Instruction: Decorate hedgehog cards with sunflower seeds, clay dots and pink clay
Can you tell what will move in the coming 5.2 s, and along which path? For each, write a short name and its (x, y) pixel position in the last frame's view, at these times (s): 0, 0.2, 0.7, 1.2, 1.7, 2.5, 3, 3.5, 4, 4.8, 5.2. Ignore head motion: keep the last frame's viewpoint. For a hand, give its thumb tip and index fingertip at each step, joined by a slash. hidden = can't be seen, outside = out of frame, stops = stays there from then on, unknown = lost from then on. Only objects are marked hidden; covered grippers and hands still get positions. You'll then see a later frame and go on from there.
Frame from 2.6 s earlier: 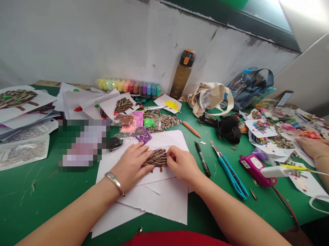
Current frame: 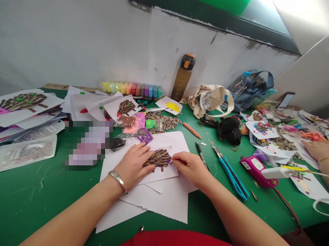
left hand: (153, 165)/(156, 153) (153, 166)/(156, 153) (153, 165)/(155, 153) (154, 165)/(155, 153) (153, 165)/(155, 153) (153, 165)/(155, 153) (154, 163)/(154, 152) (149, 158)/(154, 150) stops
right hand: (176, 161)/(172, 163) (176, 158)/(172, 162) (173, 159)/(171, 163) (171, 161)/(169, 165) (172, 161)/(171, 166) (174, 158)/(167, 157) (171, 166)/(164, 167) (171, 174)/(162, 174) (172, 174)/(160, 173) (163, 179)/(153, 175) (173, 175)/(164, 173)

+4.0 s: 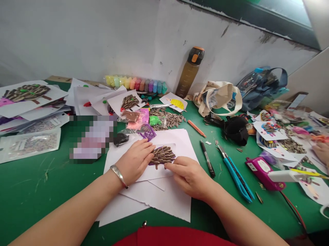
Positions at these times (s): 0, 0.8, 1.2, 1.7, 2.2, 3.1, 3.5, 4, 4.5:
left hand: (152, 154)/(156, 147) (151, 155)/(156, 149) (151, 155)/(156, 149) (151, 155)/(156, 149) (151, 155)/(156, 149) (147, 151)/(155, 146) (135, 140)/(141, 136) (138, 143)/(143, 142) (141, 148)/(144, 152)
right hand: (176, 172)/(164, 170) (166, 177)/(156, 171) (176, 173)/(167, 170) (176, 173)/(164, 169) (177, 172)/(165, 169) (185, 151)/(177, 145) (183, 150)/(175, 147) (181, 148)/(174, 146) (149, 132)/(149, 133)

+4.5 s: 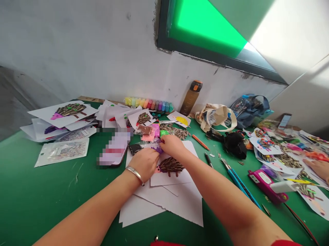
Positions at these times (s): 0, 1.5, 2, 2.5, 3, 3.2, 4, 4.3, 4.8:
hedgehog card with pale pink face: (170, 168) (174, 163) (173, 162) (176, 163) (176, 168) stops
bag of purple clay: (158, 148) (159, 136) stops
bag of green clay: (164, 133) (164, 133) (164, 133) (164, 133) (164, 133) (164, 133) (160, 154) (162, 159) (160, 157)
left hand: (158, 156)/(159, 160) (159, 154)/(160, 148) (158, 153)/(159, 147) (158, 154)/(160, 149) (157, 153)/(160, 150) (157, 153)/(160, 149) (167, 156)/(163, 144) (170, 159)/(168, 157) (169, 156)/(166, 155)
right hand: (162, 143)/(162, 144) (186, 152)/(185, 154) (183, 152)/(183, 154) (187, 161)/(185, 156) (187, 149)/(185, 153) (180, 133)/(183, 139) (173, 149)/(175, 152) (176, 154)/(180, 158) (174, 155)/(172, 158)

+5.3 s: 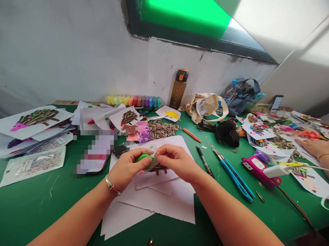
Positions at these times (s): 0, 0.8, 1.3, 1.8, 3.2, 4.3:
bag of green clay: (147, 159) (146, 161) (144, 163) (144, 160) (148, 164) (139, 156)
left hand: (154, 159)/(153, 155) (153, 162)/(153, 157) (153, 161)/(154, 153) (153, 157)/(154, 149) (155, 158)/(155, 156) (143, 147)/(143, 145)
right hand: (156, 159)/(157, 159) (157, 163)/(151, 163) (155, 167)/(149, 169) (150, 165)/(146, 164) (159, 166)/(156, 166) (169, 143)/(170, 141)

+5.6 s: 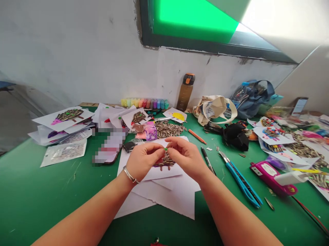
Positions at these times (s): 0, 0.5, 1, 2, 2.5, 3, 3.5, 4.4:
small piece of green clay: (166, 149) (161, 155) (159, 153) (159, 152) (160, 152) (159, 152) (159, 152) hidden
left hand: (167, 150)/(168, 152) (161, 156)/(160, 161) (160, 150)/(158, 156) (162, 153)/(162, 156) (161, 151)/(160, 157) (163, 153)/(162, 160) (162, 154)/(163, 155) (158, 147)/(156, 150)
right hand: (169, 150)/(165, 142) (164, 157)/(157, 159) (162, 154)/(161, 155) (163, 155)/(159, 157) (161, 156)/(159, 152) (164, 157)/(161, 158) (164, 155)/(158, 157) (173, 145)/(171, 144)

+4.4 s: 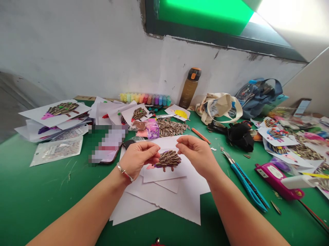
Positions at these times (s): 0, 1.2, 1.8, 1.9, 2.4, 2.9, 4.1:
right hand: (178, 145)/(176, 143) (181, 148)/(178, 151) (178, 150)/(179, 154) (180, 149)/(177, 151) (182, 152)/(175, 152) (180, 153)/(173, 156) (181, 155)/(172, 157)

